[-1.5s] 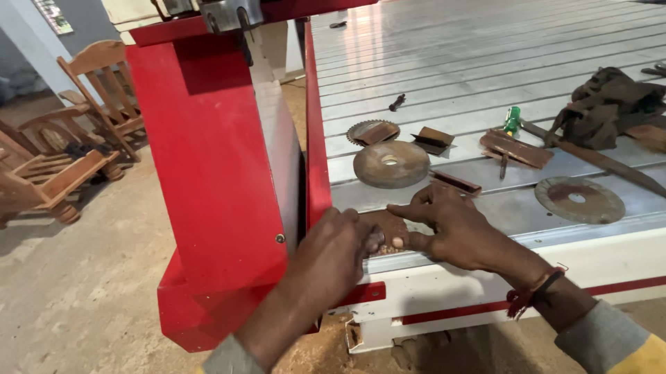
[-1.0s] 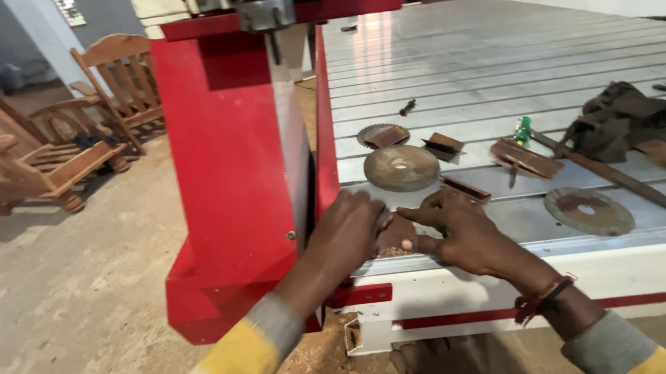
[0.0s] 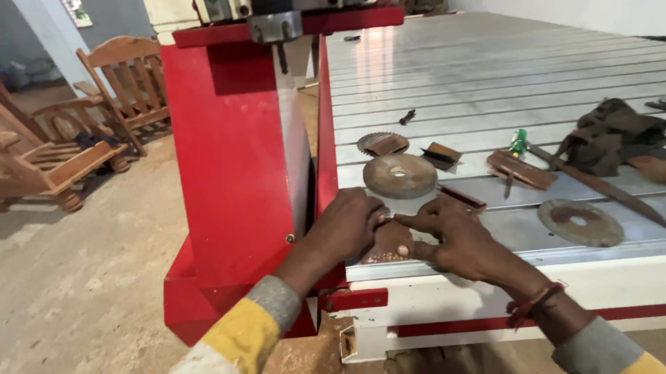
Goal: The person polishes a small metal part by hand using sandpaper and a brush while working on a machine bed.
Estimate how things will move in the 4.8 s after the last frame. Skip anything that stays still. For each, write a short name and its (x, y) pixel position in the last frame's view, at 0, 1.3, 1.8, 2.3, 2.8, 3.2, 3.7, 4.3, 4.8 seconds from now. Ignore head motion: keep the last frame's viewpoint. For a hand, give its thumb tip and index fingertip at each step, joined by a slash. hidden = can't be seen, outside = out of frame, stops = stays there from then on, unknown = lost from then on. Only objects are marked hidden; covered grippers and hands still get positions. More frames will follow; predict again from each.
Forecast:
small steel collet: (384, 216) (383, 232) (381, 247) (379, 244) (380, 221) (377, 223) (388, 218) (385, 248) (378, 228)
left hand: (383, 214)/(381, 211) (383, 227)/(380, 226) (376, 251)/(371, 251) (372, 248)/(371, 248) (370, 238)/(375, 224) (378, 222)/(368, 227) (386, 221)/(380, 224) (376, 257)/(387, 247) (375, 233)/(369, 237)

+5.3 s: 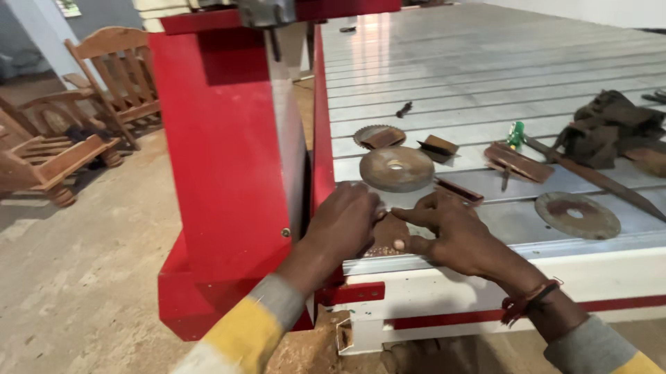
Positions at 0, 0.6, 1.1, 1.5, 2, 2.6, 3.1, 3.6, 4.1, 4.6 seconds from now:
small steel collet: (381, 209) (372, 226) (370, 223) (372, 226) (369, 235) (383, 225) (373, 238) (365, 237) (370, 216) (376, 215)
left hand: (370, 221)/(369, 218) (373, 217)/(375, 211) (369, 219)/(376, 214) (376, 232)/(374, 213) (373, 240)/(368, 229) (386, 230)/(388, 213) (367, 242)/(370, 228) (360, 242)/(360, 233) (370, 221)/(365, 215) (377, 218)/(373, 212)

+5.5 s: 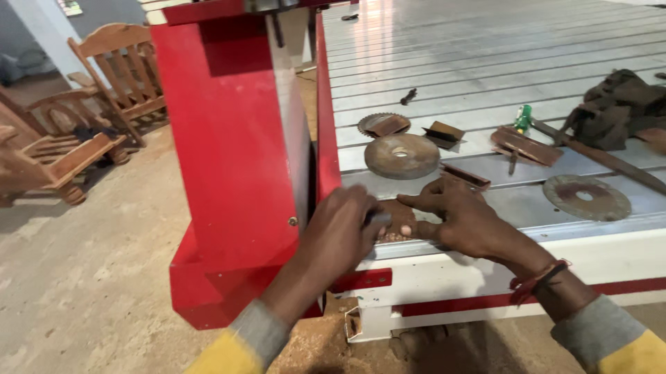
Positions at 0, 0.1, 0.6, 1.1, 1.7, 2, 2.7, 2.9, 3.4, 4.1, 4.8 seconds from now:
small steel collet: (380, 218) (376, 223) (384, 205) (392, 201) (384, 224) (387, 208) (390, 201) (382, 222) (378, 208) (385, 205) (385, 202)
left hand: (383, 219)/(373, 214) (379, 225)/(373, 222) (385, 207)/(374, 202) (397, 203)/(387, 198) (384, 224)/(377, 222) (389, 212)/(383, 209) (393, 197)/(384, 200) (383, 219)/(376, 219) (380, 211)/(367, 211) (390, 208)/(380, 203) (387, 204)/(384, 192)

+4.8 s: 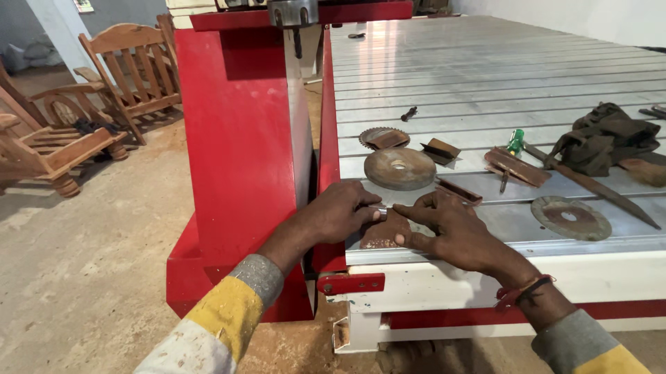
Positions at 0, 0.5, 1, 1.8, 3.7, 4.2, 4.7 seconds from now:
dark olive rag: (605, 138) (605, 138) (605, 138) (605, 138) (602, 138) (601, 130) (486, 138)
left hand: (380, 212)/(378, 201) (382, 219)/(377, 203) (387, 208)/(384, 196) (385, 218)/(380, 206) (383, 211)/(378, 187) stops
right hand: (395, 243)/(396, 208) (393, 241)/(396, 207) (394, 241)/(395, 206) (395, 240)/(394, 204) (617, 165)/(630, 165) (606, 137)/(601, 142) (488, 122)/(468, 116)

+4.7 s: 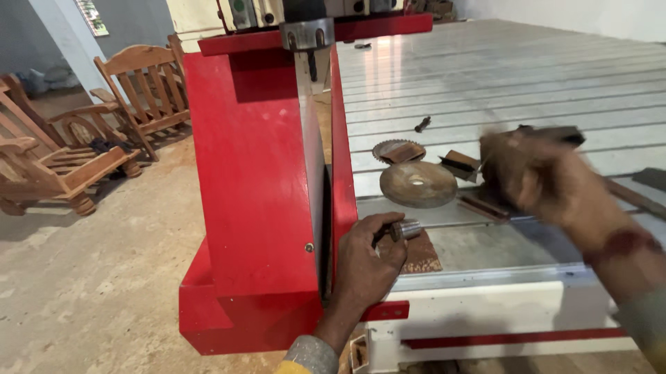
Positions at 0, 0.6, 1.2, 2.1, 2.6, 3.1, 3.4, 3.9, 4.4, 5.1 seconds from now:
small steel collet: (406, 230) (403, 229) (395, 230) (397, 235) (406, 228) (392, 226) (373, 208) (378, 210) (385, 215) (390, 223)
red-handled paintbrush: hidden hidden (487, 190) (486, 194) (485, 192) (471, 198) (506, 190) (505, 192) (496, 196) (484, 186)
dark olive rag: (520, 161) (597, 161) (576, 163) stops
left hand: (401, 241)/(399, 214) (401, 243)/(398, 216) (407, 248)/(395, 214) (403, 241)/(396, 220) (402, 240)/(394, 216) (400, 238)/(391, 217) (370, 221)/(365, 205) (372, 220)/(374, 206) (379, 231)/(375, 204) (383, 239)/(381, 210)
right hand: (516, 141)/(493, 133) (644, 91)/(632, 83) (446, 209)/(457, 198) (435, 208)/(438, 196) (435, 208)/(445, 197) (424, 217)/(429, 209) (483, 178)/(479, 183) (475, 186)/(468, 185) (470, 197)/(465, 195) (475, 181)/(462, 187)

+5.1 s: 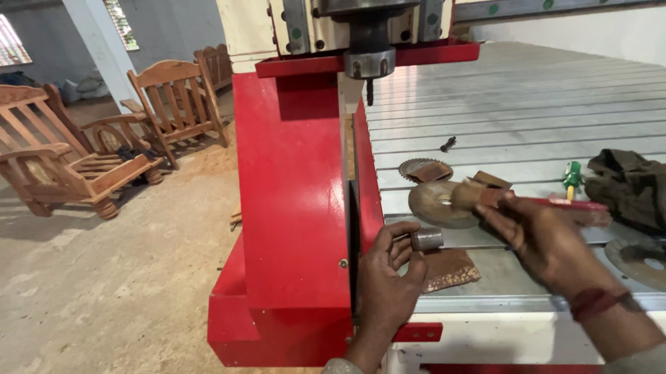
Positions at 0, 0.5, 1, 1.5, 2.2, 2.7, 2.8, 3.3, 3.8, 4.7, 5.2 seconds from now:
small steel collet: (427, 240) (413, 225) (420, 232) (424, 236) (422, 241) (426, 236) (426, 235) (430, 236) (448, 219) (444, 218) (442, 219)
brown sandpaper piece with speckled edge: (447, 269) (447, 269) (447, 269) (447, 269) (447, 269) (447, 269) (447, 269) (447, 269) (447, 269) (461, 269) (456, 271)
left hand: (420, 256)/(417, 226) (409, 237)/(411, 223) (427, 248)/(412, 231) (428, 242)/(415, 236) (412, 235)/(418, 244) (417, 240)/(417, 237) (419, 240)/(417, 237) (421, 239)/(418, 240) (430, 245)/(425, 247) (476, 299)/(443, 254) (468, 293)/(444, 254)
right hand: (512, 200)/(497, 205) (427, 253)/(422, 212) (428, 254)/(424, 211) (430, 257)/(420, 218) (431, 262)/(412, 219) (439, 257)/(419, 220) (438, 254)/(418, 218) (439, 260)/(417, 219) (449, 242)/(440, 198) (449, 242)/(439, 205) (446, 236)/(439, 205)

